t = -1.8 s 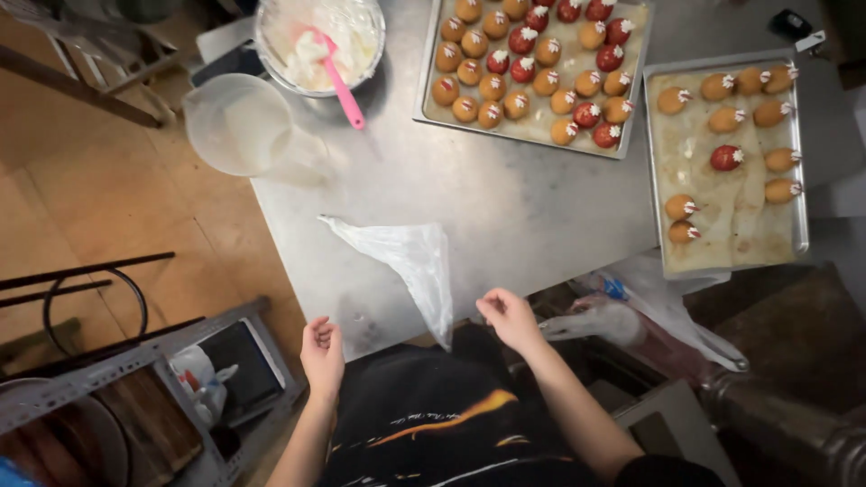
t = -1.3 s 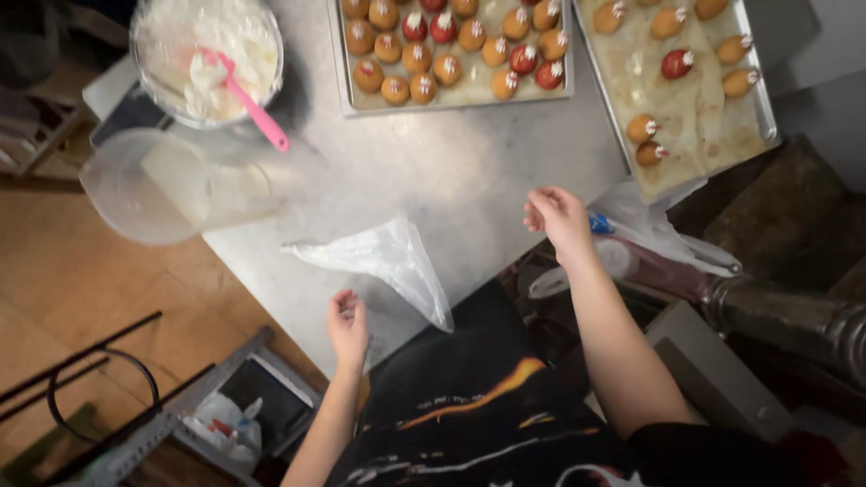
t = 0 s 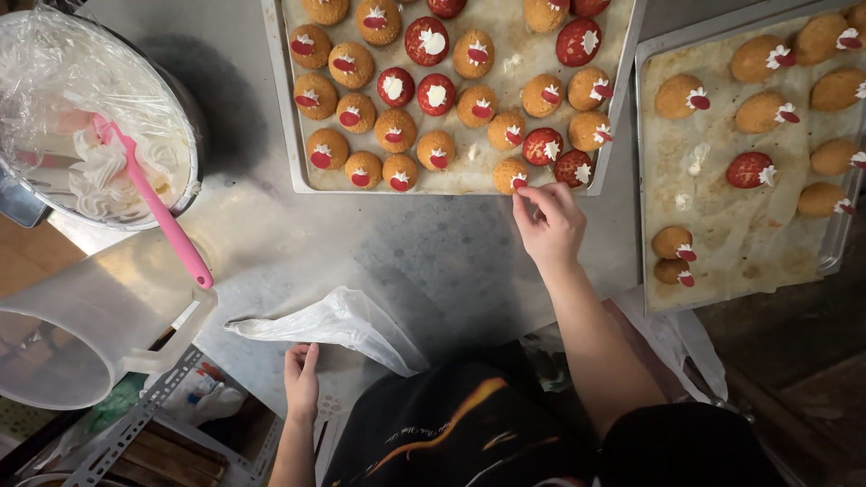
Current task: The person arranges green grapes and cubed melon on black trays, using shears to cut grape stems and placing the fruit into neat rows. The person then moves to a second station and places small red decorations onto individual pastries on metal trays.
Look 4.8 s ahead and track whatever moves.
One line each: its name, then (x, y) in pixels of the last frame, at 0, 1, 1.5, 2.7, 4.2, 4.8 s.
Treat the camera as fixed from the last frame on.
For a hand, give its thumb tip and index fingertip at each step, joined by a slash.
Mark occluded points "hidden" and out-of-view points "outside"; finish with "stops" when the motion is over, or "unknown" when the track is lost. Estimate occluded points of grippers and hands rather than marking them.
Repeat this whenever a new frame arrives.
small red oval decoration: (518, 183) (520, 188) (503, 250) (450, 368) (520, 184) (519, 181)
left hand: (315, 326)/(315, 333) (316, 326)/(314, 335) (342, 346)/(351, 347) (447, 369)/(449, 363) (405, 330)/(399, 314) (412, 327)/(408, 312)
right hand: (515, 196)/(522, 190) (523, 196)/(528, 192) (511, 252)/(516, 253) (471, 349)/(465, 343) (519, 174)/(519, 175) (517, 167)/(518, 178)

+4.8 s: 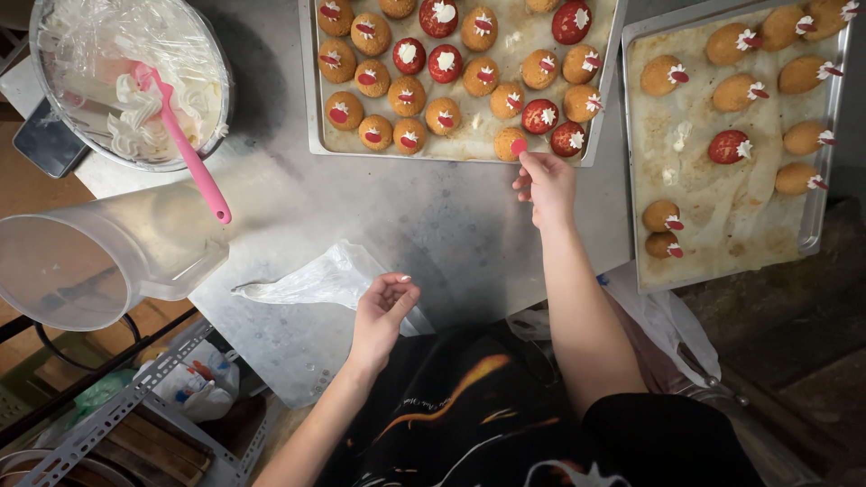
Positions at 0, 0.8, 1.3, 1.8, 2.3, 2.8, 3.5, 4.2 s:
small red oval decoration: (513, 103) (513, 103) (513, 103) (513, 103) (513, 103) (515, 99) (482, 204) (413, 315)
left hand: (414, 293)/(410, 280) (416, 292)/(413, 279) (416, 291)/(413, 279) (415, 289)/(413, 278) (410, 293)/(402, 275) (414, 291)/(409, 275) (418, 271)/(413, 253) (413, 312)/(382, 277)
right hand: (516, 136)/(517, 148) (501, 175)/(516, 137) (498, 174)/(514, 133) (515, 174)/(523, 159) (510, 104)/(520, 99) (508, 94)/(515, 96) (497, 208)/(499, 205) (430, 320)/(434, 306)

